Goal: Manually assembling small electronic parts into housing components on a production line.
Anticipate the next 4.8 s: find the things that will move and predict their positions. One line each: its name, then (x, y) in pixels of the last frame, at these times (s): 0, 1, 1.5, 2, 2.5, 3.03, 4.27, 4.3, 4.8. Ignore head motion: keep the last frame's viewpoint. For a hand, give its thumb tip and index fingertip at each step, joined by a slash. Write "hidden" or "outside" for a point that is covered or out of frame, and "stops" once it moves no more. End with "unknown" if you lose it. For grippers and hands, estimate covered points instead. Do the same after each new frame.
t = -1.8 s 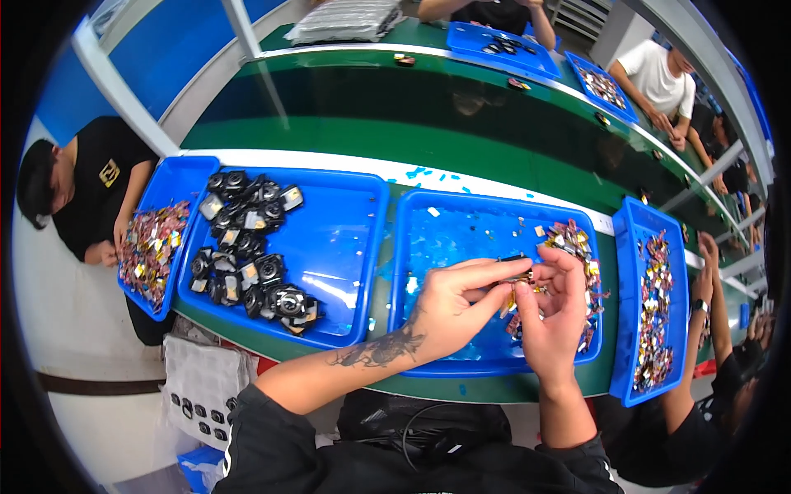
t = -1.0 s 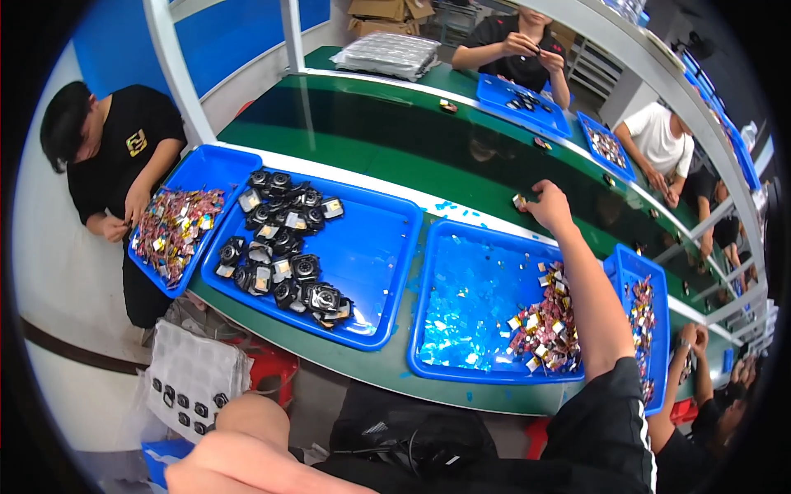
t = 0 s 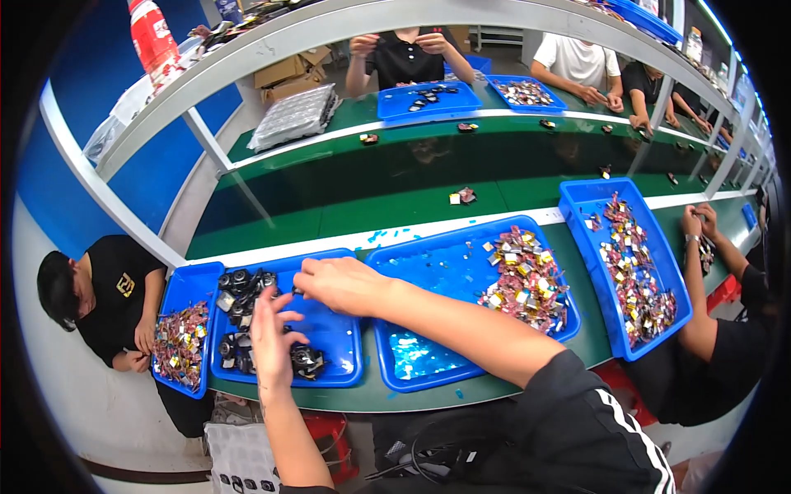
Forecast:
black plastic housing: (299, 290) (397, 274) (423, 284) (431, 289) (434, 292) (420, 281) (441, 279) stops
red circuit board with battery: hidden (530, 260) (469, 297) (469, 309) (469, 314) (441, 306) (454, 303) stops
left hand: (267, 299)/(280, 288) (427, 286)/(428, 268) (455, 304)/(456, 295) (458, 308)/(458, 298) (454, 308)/(459, 305) (428, 282)/(428, 267) (448, 297)/(454, 265) stops
right hand: (313, 296)/(311, 289) (535, 255)/(535, 252) (471, 290)/(472, 276) (466, 296)/(472, 290) (466, 303)/(454, 285) (453, 309)/(452, 298) (461, 293)/(461, 284) stops

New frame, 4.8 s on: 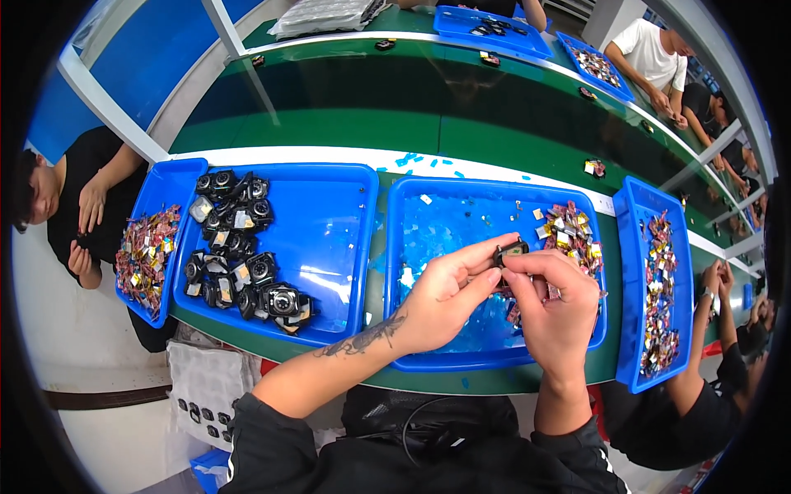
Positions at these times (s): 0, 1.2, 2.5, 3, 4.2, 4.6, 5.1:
black plastic housing: (512, 256) (538, 256) (524, 261) (541, 262) (525, 141) (549, 147) (549, 147)
red circuit board with battery: (506, 284) (539, 283) (542, 276) (537, 275) (511, 142) (541, 141) (541, 141)
black plastic housing: hidden hidden hidden hidden (254, 196) (386, 192) (471, 229)
left hand: (498, 276)/(515, 237) (489, 263)/(504, 227) (499, 295)/(510, 273) (500, 290)/(512, 242) (264, 234)/(269, 201) (373, 178)/(394, 174) (484, 263)/(496, 246)
right hand: (510, 273)/(514, 262) (524, 278)/(547, 246) (514, 289)/(535, 272) (510, 282)/(533, 279) (512, 148)/(527, 129) (539, 229)/(537, 220) (541, 264)/(545, 251)

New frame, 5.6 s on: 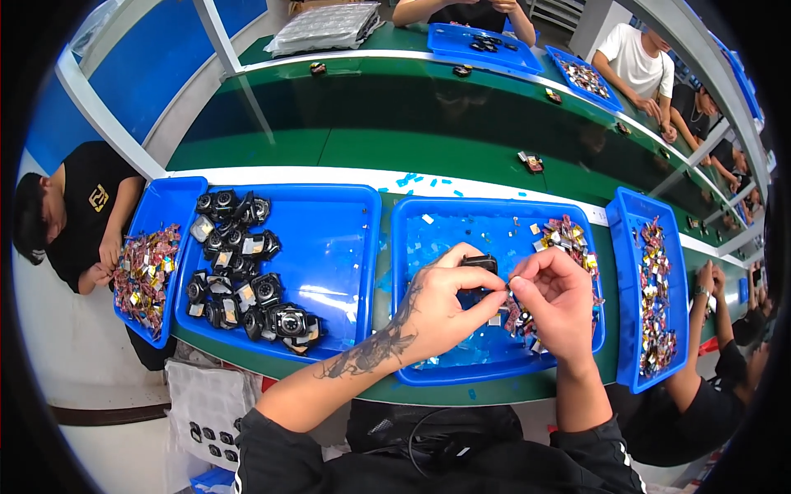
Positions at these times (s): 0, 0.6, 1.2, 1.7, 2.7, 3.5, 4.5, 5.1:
black plastic housing: (478, 268) (454, 246) (451, 250) (441, 240) (442, 239) (453, 248) (494, 257) (497, 259)
red circuit board with battery: (510, 304) (486, 285) (513, 292) (527, 301) hidden (503, 295) (495, 293) (492, 296)
left hand: (498, 301)/(500, 286) (477, 261)/(482, 255) (483, 278)/(488, 263) (465, 263)/(474, 247) (446, 237)/(442, 206) (456, 239)/(445, 229) (486, 280)/(500, 240) (488, 284)/(505, 242)
right hand: (512, 282)/(523, 276) (494, 297)/(490, 264) (517, 275)/(518, 274) (535, 270)/(539, 264) (512, 287)/(510, 277) (513, 299)/(510, 286) (501, 276)/(505, 269) (500, 275)/(505, 276)

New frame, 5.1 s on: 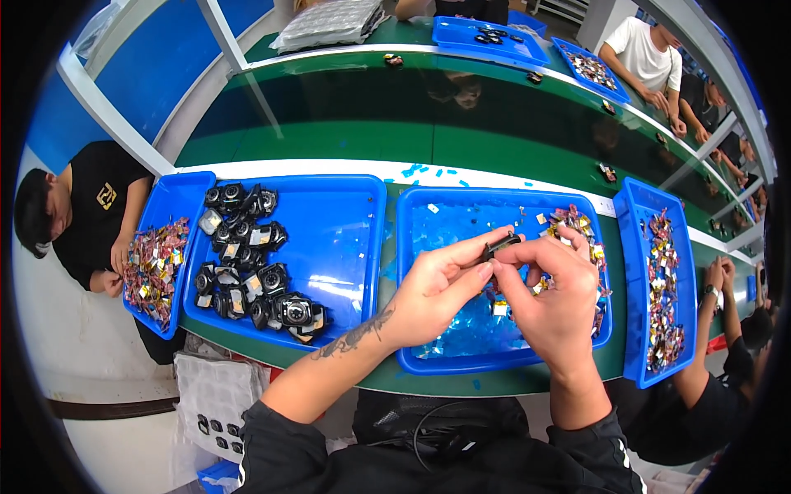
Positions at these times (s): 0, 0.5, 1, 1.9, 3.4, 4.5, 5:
black plastic housing: (501, 247) (506, 253) (486, 237) (488, 255) (497, 257) (496, 286) (500, 273)
red circuit board with battery: (496, 284) (497, 284) (496, 269) (497, 278) (506, 280) (513, 303) (502, 292)
left hand: (491, 272)/(508, 230) (483, 265)/(501, 228) (477, 248)/(484, 211) (496, 282)/(499, 261) (489, 291)/(507, 263) (492, 315)/(498, 301) (496, 305)/(507, 274)
right hand: (503, 262)/(508, 264) (501, 260)/(534, 238) (493, 288)/(501, 264) (523, 280)/(518, 266) (517, 268)/(520, 264) (522, 292)/(522, 300) (512, 293)/(530, 268)

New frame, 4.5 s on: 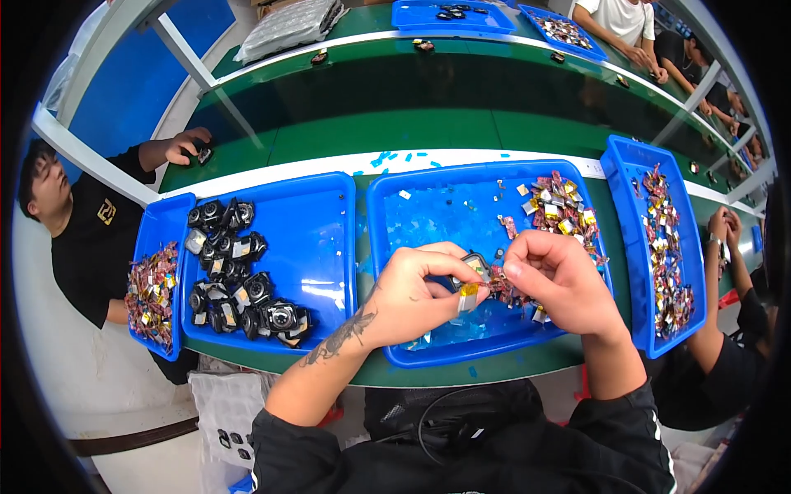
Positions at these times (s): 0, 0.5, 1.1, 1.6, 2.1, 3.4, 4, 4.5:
black plastic housing: (472, 270) (471, 257) (473, 256) (495, 167) (489, 125) (517, 130) stops
red circuit board with battery: (492, 288) (475, 277) (479, 270) (487, 178) (477, 123) (507, 124) stops
black plastic housing: hidden hidden hidden hidden hidden (437, 225) (449, 242) (460, 253)
red circuit board with battery: hidden hidden hidden hidden hidden (518, 270) (497, 274) (485, 271)
left hand: (478, 300)/(482, 284) (480, 289)/(489, 255) (479, 276)/(486, 240) (450, 267)/(467, 248) (467, 267)/(466, 259) (464, 250)/(478, 230) (477, 265)/(472, 256) (483, 275)/(481, 262)
right hand: (505, 273)/(507, 282) (497, 274)/(512, 246) (498, 269)/(513, 233) (500, 178)/(506, 144) (497, 116)/(506, 107) (524, 259)/(534, 252) (507, 268)/(515, 263) (490, 253)/(497, 249)

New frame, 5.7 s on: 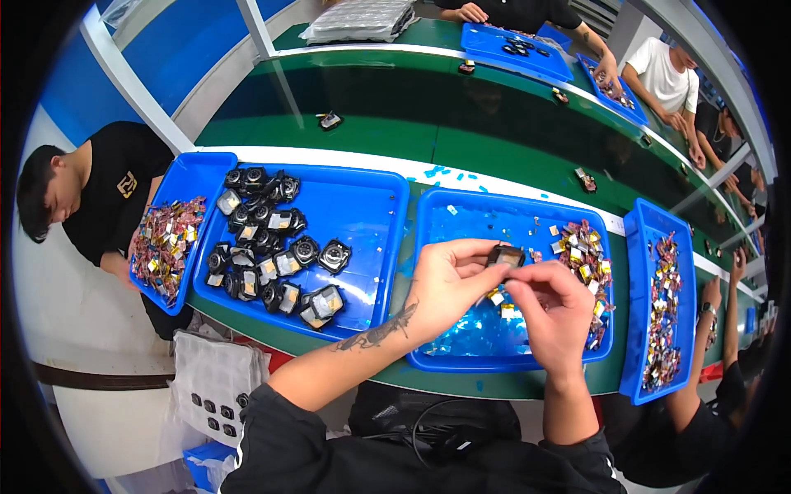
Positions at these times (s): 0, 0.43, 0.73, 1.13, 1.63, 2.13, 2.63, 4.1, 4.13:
black plastic housing: (506, 258) (523, 261) (523, 262) (522, 267) (523, 277) (517, 262) (528, 280) (516, 267) (517, 268)
red circuit board with battery: (504, 291) (513, 293) (515, 295) (514, 298) (515, 307) (516, 291) (525, 309) (514, 294) (514, 293)
left hand: (501, 268)/(506, 248) (506, 280)/(516, 253) (504, 285)/(517, 253) (504, 288)/(516, 258) (503, 285)/(517, 267) (499, 276)/(508, 249) (504, 307)/(530, 286) (508, 296)/(516, 260) (506, 294)/(515, 257)
right hand: (509, 286)/(513, 273) (523, 274)/(527, 266) (522, 276)/(526, 272) (521, 279)/(532, 281) (532, 270)/(534, 255) (536, 294)/(546, 272) (535, 307)/(535, 298) (515, 297)/(536, 298) (514, 297)/(535, 297)

